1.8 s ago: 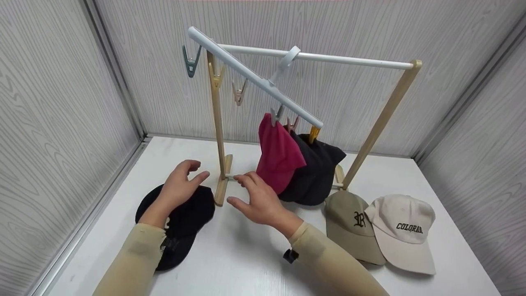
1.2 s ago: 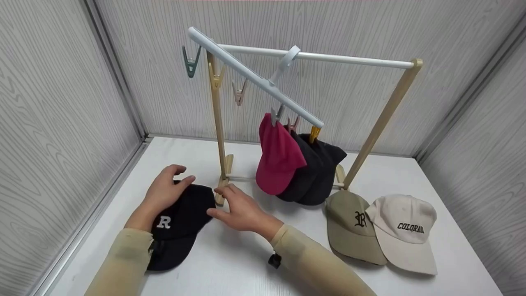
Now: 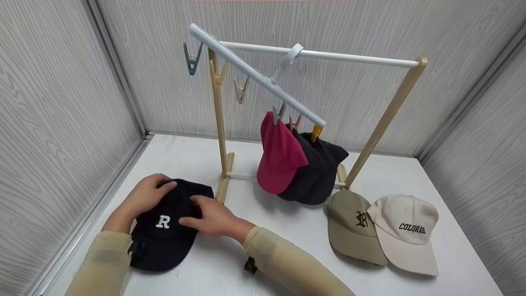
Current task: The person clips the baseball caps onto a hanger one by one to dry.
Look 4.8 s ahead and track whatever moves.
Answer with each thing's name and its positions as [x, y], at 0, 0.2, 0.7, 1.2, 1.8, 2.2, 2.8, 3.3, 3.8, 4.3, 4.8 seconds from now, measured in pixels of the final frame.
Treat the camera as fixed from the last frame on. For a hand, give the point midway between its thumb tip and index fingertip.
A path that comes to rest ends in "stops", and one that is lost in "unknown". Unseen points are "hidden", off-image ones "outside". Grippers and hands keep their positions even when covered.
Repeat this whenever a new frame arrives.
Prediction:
black baseball cap with white R: [168, 224] [168, 226] [170, 227] [180, 228] [190, 223] [197, 219] [210, 217] [215, 216] [223, 213] [231, 209] [236, 202]
left hand: [173, 180] [175, 181] [179, 183] [182, 181] [189, 180] [194, 179] [204, 178] [211, 176] [217, 174] [220, 174] [224, 167]
right hand: [182, 204] [182, 202] [187, 197] [194, 203] [204, 199] [211, 194] [218, 186] [221, 183] [230, 182] [238, 178] [243, 172]

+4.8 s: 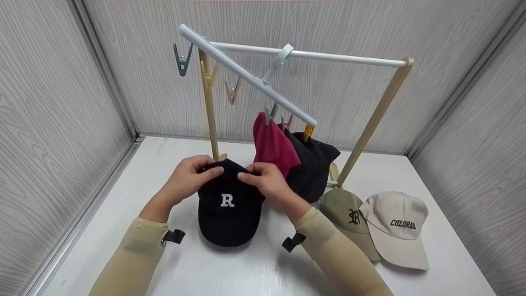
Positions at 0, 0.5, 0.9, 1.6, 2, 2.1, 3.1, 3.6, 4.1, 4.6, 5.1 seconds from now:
black baseball cap with white R: [229, 203] [234, 196] [238, 189] [241, 179] [243, 173] [244, 172] [247, 166] [246, 164] [245, 164] [243, 165] [242, 167]
left hand: [217, 168] [222, 158] [227, 149] [232, 137] [235, 129] [235, 128] [240, 123] [238, 120] [236, 120] [233, 121] [233, 123]
right hand: [237, 172] [242, 164] [246, 157] [252, 145] [254, 138] [254, 137] [258, 131] [256, 128] [249, 104] [234, 90] [224, 93]

